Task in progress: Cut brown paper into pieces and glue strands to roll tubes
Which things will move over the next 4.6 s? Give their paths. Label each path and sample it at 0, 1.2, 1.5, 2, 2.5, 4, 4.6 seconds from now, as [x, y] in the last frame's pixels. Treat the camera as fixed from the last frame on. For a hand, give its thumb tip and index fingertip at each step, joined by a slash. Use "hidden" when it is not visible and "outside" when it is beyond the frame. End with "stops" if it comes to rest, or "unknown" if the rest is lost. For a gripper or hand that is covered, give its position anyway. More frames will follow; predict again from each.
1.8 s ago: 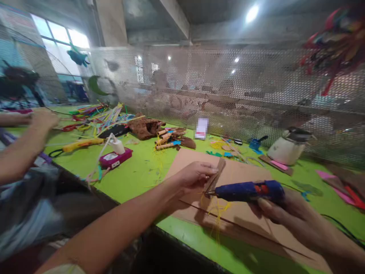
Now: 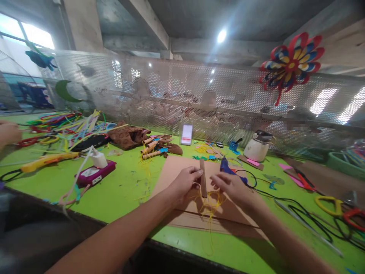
folded brown paper strip: [203, 179] [202, 179] [205, 178] [203, 184] [204, 188] [207, 171] [209, 170]
yellow string: [211, 207] [208, 211] [210, 213] [208, 213] [208, 214] [212, 210] [224, 208]
left hand: [207, 172]/[203, 177] [206, 172]/[203, 176] [211, 174]/[206, 177] [208, 173]/[202, 176] [210, 175]/[203, 180] [214, 176]/[211, 174] [212, 172]/[215, 174]
right hand: [213, 177]/[212, 184] [201, 189]/[205, 199] [203, 185]/[207, 199] [202, 186]/[205, 204] [201, 186]/[209, 201] [208, 185]/[212, 195] [230, 172]/[221, 161]

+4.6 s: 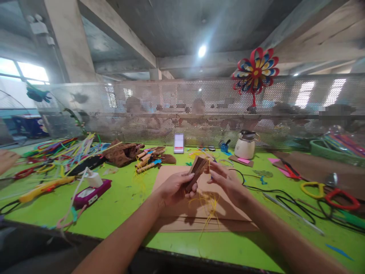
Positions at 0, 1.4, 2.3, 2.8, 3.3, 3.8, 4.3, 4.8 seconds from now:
folded brown paper strip: [194, 174] [197, 180] [193, 180] [200, 186] [199, 186] [202, 188] [201, 184] [192, 185]
yellow string: [210, 207] [215, 206] [214, 209] [214, 211] [215, 213] [215, 212] [215, 210] [212, 212]
left hand: [195, 175]/[201, 177] [193, 184]/[200, 189] [192, 173]/[198, 187] [198, 182]/[201, 194] [205, 196]/[202, 190] [205, 193]/[206, 196] [202, 192]/[197, 190] [184, 189]/[182, 195]
right hand: [211, 173]/[205, 165] [228, 168]/[228, 169] [239, 167]/[235, 163] [211, 196]/[201, 174] [209, 186]/[209, 189] [213, 191]/[210, 191] [212, 185]/[213, 190] [215, 189]/[216, 190]

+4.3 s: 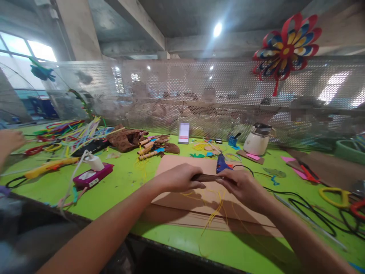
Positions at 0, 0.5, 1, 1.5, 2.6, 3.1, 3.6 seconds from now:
folded brown paper strip: [204, 178] [194, 179] [200, 180] [209, 189] [194, 168] [193, 166] hidden
left hand: [205, 188]/[200, 184] [185, 183]/[182, 188] [188, 181]/[184, 190] [191, 189]/[186, 198] [183, 175]/[181, 184] [185, 174]/[182, 184] unknown
right hand: [217, 181]/[217, 186] [221, 186]/[220, 187] [252, 169]/[251, 184] [246, 165]/[249, 176] [255, 154]/[255, 156] [271, 174]/[260, 176] [269, 153]/[268, 155]

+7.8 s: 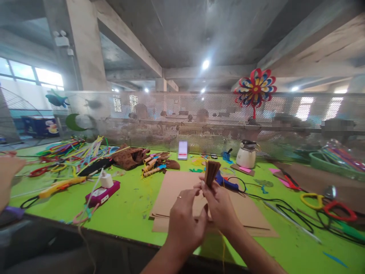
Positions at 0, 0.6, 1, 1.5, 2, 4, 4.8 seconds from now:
folded brown paper strip: [210, 178] [199, 174] [200, 170] [198, 170] [180, 170] [185, 169] [208, 214]
yellow string: [222, 240] [215, 221] [211, 215] [213, 214] [219, 224] [221, 225] [220, 234]
left hand: [201, 205]/[201, 193] [202, 176]/[206, 183] [201, 168]/[197, 174] [205, 169]/[207, 178] [175, 161]/[177, 163] [187, 159]/[188, 165] [217, 211]/[205, 230]
right hand: [201, 183]/[197, 185] [196, 184]/[204, 197] [197, 182]/[199, 182] [199, 181]/[200, 185] [199, 186]/[200, 197] [243, 179]/[241, 184] [222, 156]/[229, 176]

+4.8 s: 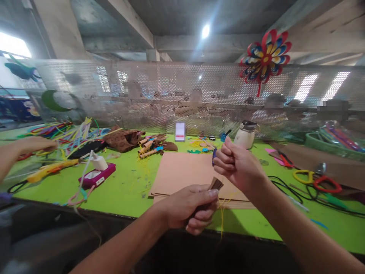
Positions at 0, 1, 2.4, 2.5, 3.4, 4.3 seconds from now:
folded brown paper strip: [209, 195] [187, 200] [153, 154] [159, 158] [176, 171] [100, 95]
yellow string: [222, 213] [216, 234] [209, 223] [217, 218] [221, 228] [141, 120]
left hand: [218, 191]/[205, 210] [193, 189]/[195, 205] [146, 145]/[150, 152] [152, 147]/[155, 154] unknown
right hand: [226, 134]/[232, 156] [227, 123]/[230, 133] [187, 185]/[189, 200] [196, 185]/[197, 194] [182, 182]/[178, 186] [223, 207]/[217, 209]

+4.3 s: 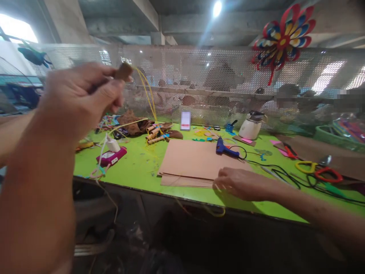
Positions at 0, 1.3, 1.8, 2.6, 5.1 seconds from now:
folded brown paper strip: [117, 77] [158, 127] [178, 156] [181, 162] [107, 111]
yellow string: [151, 103] [160, 182] [173, 187] [175, 180] [98, 172]
left hand: [123, 88]/[129, 83] [164, 127]/[165, 130] [180, 156]/[182, 160] [182, 163]/[182, 167] [113, 115]/[115, 109]
right hand: [222, 185]/[217, 187] [188, 240]/[190, 243] [201, 119]/[204, 120] [209, 117]/[211, 114] [142, 153]/[141, 165]

